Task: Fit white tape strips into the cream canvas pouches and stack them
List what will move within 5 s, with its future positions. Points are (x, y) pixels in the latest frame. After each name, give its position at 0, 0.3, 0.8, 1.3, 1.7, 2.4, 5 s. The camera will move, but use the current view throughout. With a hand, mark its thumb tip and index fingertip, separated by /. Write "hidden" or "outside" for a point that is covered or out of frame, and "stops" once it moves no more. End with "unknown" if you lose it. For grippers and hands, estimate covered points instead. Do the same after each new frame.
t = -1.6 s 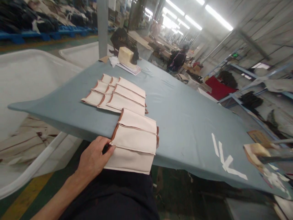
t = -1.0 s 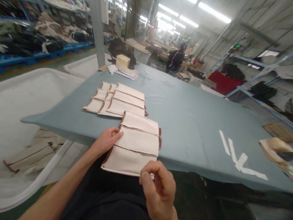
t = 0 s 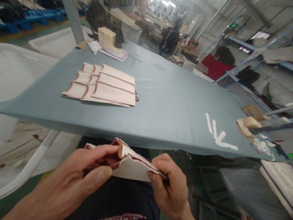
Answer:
cream canvas pouch with brown trim: (130, 164) (137, 170) (117, 158) (121, 163) (117, 152) (107, 148) hidden
left hand: (106, 166)/(116, 154) (130, 168)/(134, 170) (120, 161)/(120, 170) (119, 160)/(118, 170) (123, 152)/(118, 164) (115, 149)/(108, 161) unknown
right hand: (153, 172)/(149, 174) (157, 172)/(153, 174) (126, 167)/(130, 163) (115, 163)/(126, 161) (117, 153)/(125, 157) (109, 156)/(117, 162) (205, 120)/(209, 120)

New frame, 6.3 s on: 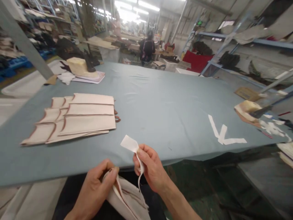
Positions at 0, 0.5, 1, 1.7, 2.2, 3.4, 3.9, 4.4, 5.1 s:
cream canvas pouch with brown trim: (126, 199) outside outside outside outside outside outside outside outside
white tape strip: (139, 160) (89, 207) (89, 203) (79, 219) (91, 214) outside outside outside outside
left hand: (117, 164)/(111, 183) (86, 200)/(92, 198) (92, 201)/(96, 211) outside outside (73, 213)/outside (71, 214)/outside (73, 210)/outside (83, 214)/(85, 219)
right hand: (136, 149)/(136, 158) (85, 199)/(99, 209) (104, 205)/(100, 210) (86, 206)/(90, 212) (95, 203)/(98, 208) (77, 219)/outside (80, 215)/outside (87, 206)/(85, 218) (87, 207)/(89, 216)

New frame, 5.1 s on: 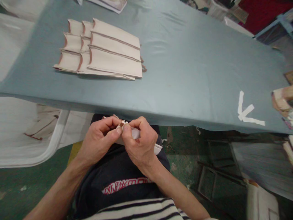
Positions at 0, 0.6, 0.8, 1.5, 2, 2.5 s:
cream canvas pouch with brown trim: (120, 138) (115, 132) (135, 152) (127, 171) (88, 174) (93, 178)
white tape strip: (132, 132) (130, 138) (127, 134) (132, 150) (104, 159) (106, 164)
left hand: (124, 128)/(124, 132) (124, 135)/(127, 140) (121, 127)/(122, 135) (111, 116)/(112, 127) (90, 120)/(94, 129) (87, 126)/(92, 128)
right hand: (127, 124)/(128, 131) (130, 129)/(130, 132) (125, 123)/(124, 123) (111, 134)/(126, 117) (61, 148)/(68, 108) (85, 134)/(111, 130)

